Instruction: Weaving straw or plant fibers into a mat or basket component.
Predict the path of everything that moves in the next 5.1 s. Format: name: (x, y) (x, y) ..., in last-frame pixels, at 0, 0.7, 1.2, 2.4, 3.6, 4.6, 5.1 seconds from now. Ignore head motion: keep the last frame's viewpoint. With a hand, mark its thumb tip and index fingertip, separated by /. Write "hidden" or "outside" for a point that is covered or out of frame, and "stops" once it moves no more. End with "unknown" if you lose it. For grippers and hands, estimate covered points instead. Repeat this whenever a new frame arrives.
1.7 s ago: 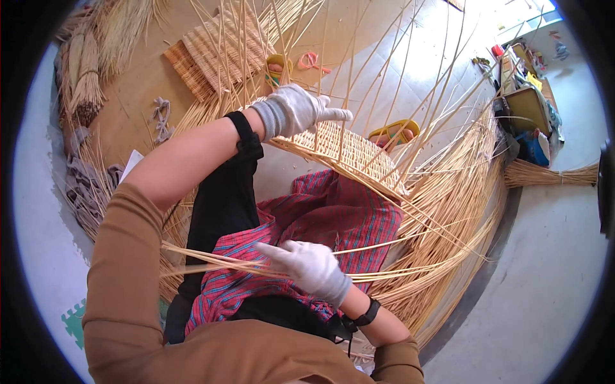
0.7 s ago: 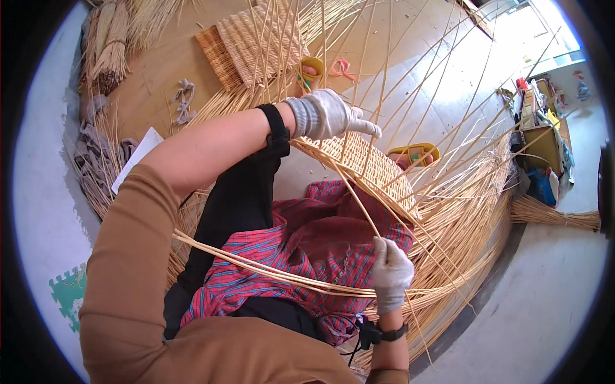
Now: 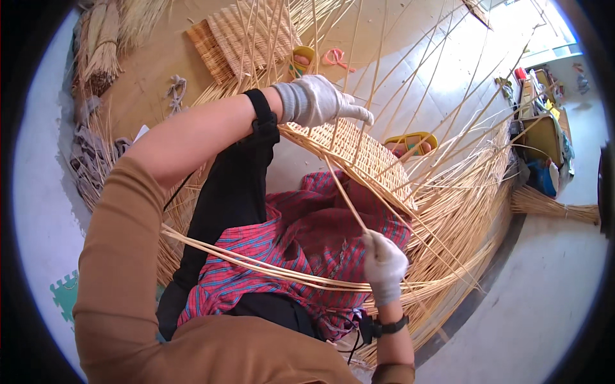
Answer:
woven basket base with upright stakes: (354, 156) (330, 136) (314, 129) (302, 130) (316, 135) stops
left hand: (329, 115)/(373, 122) (341, 168)/(345, 160) (330, 163)/(345, 156) (333, 177)/(345, 165) (331, 178)/(346, 171) (353, 191)/(369, 183) (355, 187)/(369, 180)
right hand: (368, 235)/(370, 230) (412, 183)/(428, 173) (389, 124)/(423, 92) (358, 131)/(356, 132) (392, 210)/(408, 187) (401, 85)/(389, 90) (434, 162)/(450, 145)

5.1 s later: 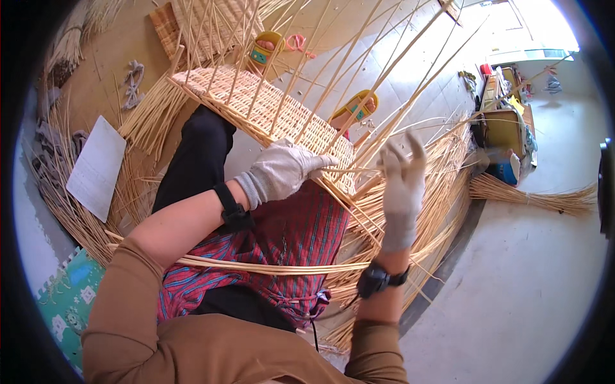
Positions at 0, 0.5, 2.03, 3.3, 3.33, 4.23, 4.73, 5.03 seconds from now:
woven basket base with upright stakes: (271, 120) (269, 119) (282, 127) (307, 147) (309, 147) (279, 126) (249, 171) (302, 204)
left hand: (311, 174)/(326, 166) (316, 166)/(327, 157) (321, 184)/(332, 167) (361, 192)/(352, 184) (356, 194)/(351, 186) (347, 191)/(341, 173) (257, 297)/(252, 281) (244, 268)/(240, 256)
right hand: (393, 149)/(410, 132) (386, 188)/(411, 175) (364, 163)/(396, 132) (352, 208)/(351, 202) (352, 209)/(350, 202) (358, 174)/(389, 150) (326, 226)/(332, 226) (330, 260)/(336, 258)

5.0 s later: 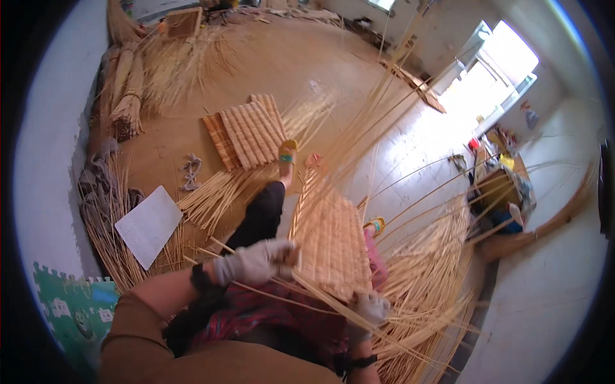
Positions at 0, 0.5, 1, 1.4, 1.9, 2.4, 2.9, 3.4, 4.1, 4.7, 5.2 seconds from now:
woven basket base with upright stakes: (332, 245) (319, 251) (315, 251) (311, 250) (304, 244) (306, 247) (308, 257) (308, 259) (311, 256) (325, 251) (312, 242)
left hand: (296, 277)/(294, 268) (287, 250)/(287, 241) (291, 254)/(288, 246) (296, 257)/(291, 248) (293, 258)/(288, 250) (288, 256)/(288, 251) (273, 262)/(287, 251) (276, 265)/(289, 253) (282, 259)/(282, 250) (284, 250)/(271, 241) (286, 242)/(268, 235)
right hand: (353, 297)/(358, 294) (299, 300)/(303, 289) (369, 244)/(413, 215) (324, 221)/(314, 228) (309, 241)/(310, 237) (299, 256)/(313, 242) (332, 297)/(319, 298) (257, 279)/(254, 275) (331, 279)/(321, 285) (281, 227)/(286, 219) (329, 249)/(346, 250)

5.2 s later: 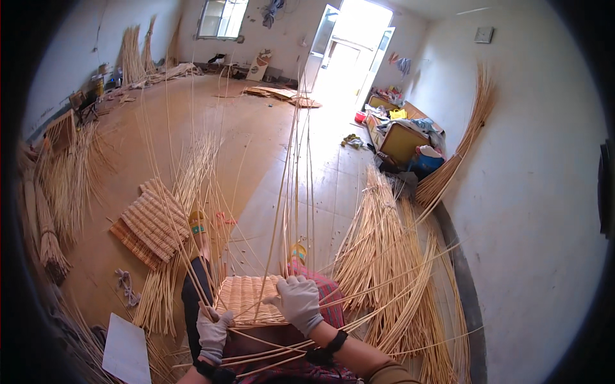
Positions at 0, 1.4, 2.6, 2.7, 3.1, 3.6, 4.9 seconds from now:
left hand: (231, 312)/(214, 314) (250, 319)/(252, 299) (256, 318)/(258, 308) (254, 318)/(256, 308) (260, 319)/(259, 309) (258, 319)/(261, 306) (251, 319)/(254, 313)
right hand: (267, 299)/(282, 291) (219, 256)/(220, 257) outside (422, 383)/outside (357, 379)/outside (280, 359)/(274, 354) (378, 288)/(407, 276)

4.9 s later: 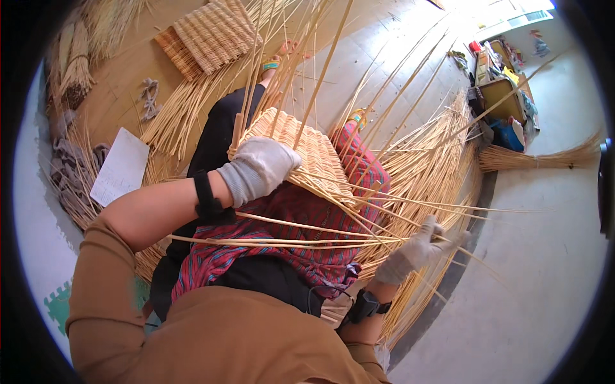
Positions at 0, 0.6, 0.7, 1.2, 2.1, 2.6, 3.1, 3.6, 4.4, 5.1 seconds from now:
woven basket base with upright stakes: (298, 156) (300, 147) (295, 147) (290, 148) (293, 151) (290, 152) (288, 149) (288, 148) (296, 151) (284, 138)
left hand: (278, 172)/(286, 165) (256, 258)/(273, 240) outside (299, 193)/(318, 172) (303, 181)/(307, 175) (297, 182)/(308, 174) (306, 182)/(317, 171) (320, 195)/(331, 181) (322, 198)/(337, 174) (313, 163)/(330, 148)
right hand: (434, 221)/(463, 231) (310, 88)/(302, 97) (314, 88)/(302, 98) (330, 86)/(317, 96) (393, 176)/(403, 161) (460, 175)/(513, 182) (435, 172)/(459, 154) (343, 117)/(333, 127) (385, 181)/(391, 165) (351, 171)/(394, 132)

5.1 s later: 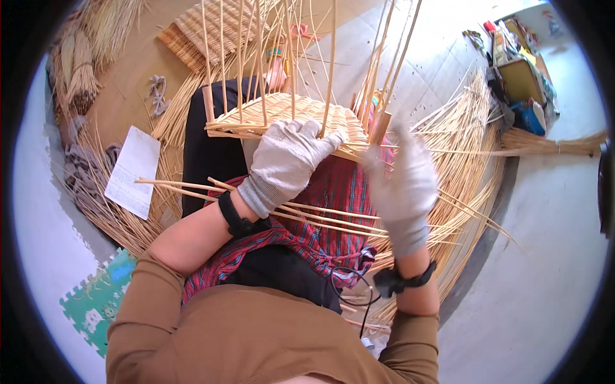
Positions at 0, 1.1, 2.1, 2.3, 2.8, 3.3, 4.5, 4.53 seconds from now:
woven basket base with upright stakes: (286, 123) (311, 124) (310, 125) (324, 121) (308, 114) (312, 121) (292, 184) (292, 184)
left hand: (320, 149)/(339, 132) (299, 192)/(299, 186) unknown
right hand: (362, 156)/(408, 112) (378, 161)/(397, 150) (372, 168)/(396, 154) (387, 165)/(408, 152) (377, 152)/(398, 139) (386, 164)/(406, 142) (388, 302)/(465, 183) (386, 281)/(453, 173)

